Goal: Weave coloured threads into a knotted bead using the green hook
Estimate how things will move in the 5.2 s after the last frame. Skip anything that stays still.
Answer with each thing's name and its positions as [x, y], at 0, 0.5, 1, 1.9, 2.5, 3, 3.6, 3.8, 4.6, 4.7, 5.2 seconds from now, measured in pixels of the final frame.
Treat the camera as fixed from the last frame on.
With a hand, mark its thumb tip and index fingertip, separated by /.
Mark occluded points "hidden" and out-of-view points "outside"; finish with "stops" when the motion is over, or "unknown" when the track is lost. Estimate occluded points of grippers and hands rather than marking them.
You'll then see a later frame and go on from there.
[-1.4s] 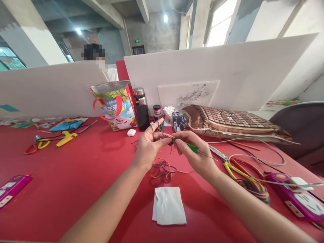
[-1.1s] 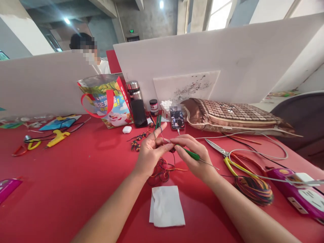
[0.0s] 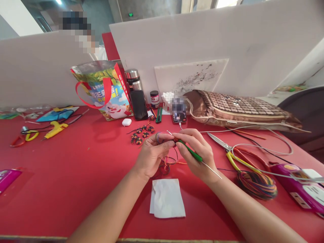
green-handled crochet hook: [192, 153] [179, 155] [164, 153] [187, 156] [186, 156] [187, 156] [186, 154] [188, 153] [184, 154] stops
multicoloured knotted bead with trailing thread: [174, 142] [167, 140] [158, 133] [168, 137] [167, 142] [170, 142] [170, 145] [172, 145] [169, 144] [168, 144] [166, 143]
left hand: [180, 142]/[172, 140] [171, 137]/[163, 134] [163, 134]/[153, 128] [172, 138]/[164, 127] [171, 138]/[162, 129] [172, 139]/[164, 127] [174, 139]/[167, 129] [173, 140]/[166, 129] [172, 139]/[164, 125] [170, 138]/[163, 125] [167, 138]/[160, 121]
right hand: [177, 144]/[171, 137] [157, 157]/[161, 156] [162, 163]/[172, 173] [179, 150]/[172, 142] [178, 152]/[172, 145] [180, 153]/[173, 143] [182, 147]/[174, 144] [185, 147]/[177, 143] [175, 151]/[170, 143] stops

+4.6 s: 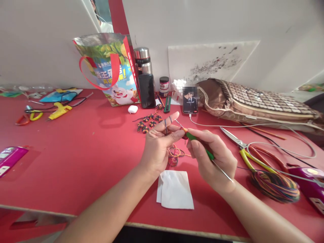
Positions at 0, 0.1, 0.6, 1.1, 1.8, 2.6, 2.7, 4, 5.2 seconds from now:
multicoloured knotted bead with trailing thread: [184, 134] [183, 134] [180, 133] [177, 132] [175, 131] [178, 132] [179, 132] [185, 133] [184, 136]
left hand: [189, 128]/[178, 112] [187, 127]/[178, 112] [183, 127]/[173, 108] [179, 126]/[172, 112] [178, 125]/[170, 111] [182, 126]/[172, 111] [183, 127]/[173, 111] [187, 127]/[174, 105] [193, 133]/[179, 107]
right hand: [189, 142]/[185, 132] [190, 142]/[186, 132] [189, 142]/[185, 131] [189, 143]/[184, 132] [190, 143]/[184, 132] [190, 142]/[184, 132] [190, 142]/[184, 132] [199, 138]/[191, 131] [192, 142]/[186, 132]

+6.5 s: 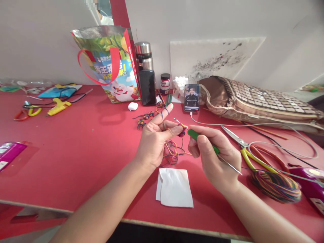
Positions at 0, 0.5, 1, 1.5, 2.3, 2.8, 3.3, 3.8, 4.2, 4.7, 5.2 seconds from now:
green-handled crochet hook: [204, 142] [204, 142] [205, 142] [208, 143] [208, 144] [208, 145] [207, 145] [207, 146] [208, 146] [212, 144] [209, 149]
multicoloured knotted bead with trailing thread: [182, 131] [180, 130] [179, 129] [179, 129] [178, 128] [177, 127] [175, 127] stops
left hand: [190, 125]/[173, 99] [188, 128]/[175, 103] [187, 128]/[175, 103] [186, 124]/[172, 100] [185, 123]/[172, 103] [185, 122]/[171, 103] [183, 122]/[169, 102] [181, 121]/[168, 101] [178, 120]/[167, 99] stops
right hand: [195, 137]/[190, 129] [192, 140]/[187, 128] [195, 141]/[191, 127] [195, 140]/[189, 129] [194, 140]/[186, 129] [194, 141]/[185, 129] [195, 141]/[185, 130] [194, 141]/[184, 130] [194, 142]/[183, 133] [197, 141]/[187, 133] [195, 144]/[182, 136]

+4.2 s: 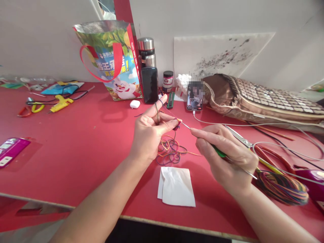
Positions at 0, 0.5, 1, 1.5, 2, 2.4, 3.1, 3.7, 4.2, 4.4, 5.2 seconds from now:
green-handled crochet hook: [213, 145] [217, 143] [214, 148] [219, 147] [215, 149] [215, 148] [217, 148] [219, 150] [219, 149] [222, 147] [214, 127]
multicoloured knotted bead with trailing thread: [177, 124] [177, 124] [177, 125] [178, 123] [180, 124] [179, 123] [177, 122] [176, 121] [175, 118] [174, 118] [181, 120]
left hand: [182, 118]/[170, 97] [184, 119]/[173, 95] [182, 118]/[172, 97] [183, 118]/[173, 92] [187, 118]/[175, 99] [186, 118]/[175, 100] [182, 116]/[173, 97] [185, 116]/[172, 98] [179, 114]/[176, 90] [176, 115]/[182, 92] [185, 118]/[182, 98]
right hand: [198, 141]/[187, 131] [201, 140]/[191, 131] [199, 143]/[187, 135] [201, 141]/[190, 132] [200, 143]/[188, 133] [201, 142]/[189, 133] [202, 143]/[190, 134] [204, 144]/[192, 133] [203, 142]/[189, 135] [205, 141]/[191, 135] [213, 120]/[205, 119]

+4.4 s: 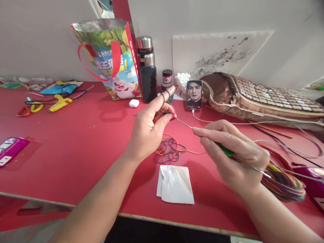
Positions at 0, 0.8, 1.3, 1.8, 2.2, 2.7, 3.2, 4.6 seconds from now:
green-handled crochet hook: [219, 144] [212, 125] [210, 125] [213, 125] [211, 125] [210, 127] [215, 125] [207, 141]
multicoloured knotted bead with trailing thread: [173, 116] [180, 119] [182, 121] [184, 124] [186, 123] [182, 121] [183, 123] [187, 131]
left hand: [174, 113]/[180, 90] [183, 116]/[180, 97] [189, 119]/[180, 98] [192, 125]/[183, 98] [193, 122]/[183, 98] [186, 116]/[181, 95] [187, 119]/[185, 98] [197, 123]/[167, 91]
right hand: [203, 138]/[188, 133] [211, 118]/[202, 117] [211, 117]/[200, 116] [214, 118]/[204, 118] [211, 118]/[202, 118] [209, 121]/[202, 120] [215, 117]/[206, 116] [199, 137]/[190, 122]

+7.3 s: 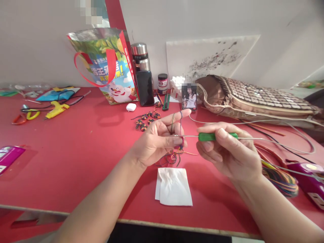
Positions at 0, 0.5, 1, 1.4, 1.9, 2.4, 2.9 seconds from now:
green-handled crochet hook: [218, 136] [204, 136] [203, 129] [200, 131] [203, 133] [204, 133] [205, 136]
multicoloured knotted bead with trailing thread: [179, 143] [183, 140] [185, 133] [183, 134] [180, 136] [180, 134] [180, 137]
left hand: [187, 140]/[193, 115] [198, 143]/[181, 100] [197, 142]/[179, 95] [190, 128]/[177, 98] [190, 133]/[179, 102] [188, 131]/[177, 98] [190, 133]/[177, 99]
right hand: [215, 130]/[203, 130] [202, 128]/[196, 131] [204, 126]/[198, 127] [200, 127]/[196, 127] [198, 130]/[196, 129] [197, 130]/[195, 128] [198, 133]/[195, 132]

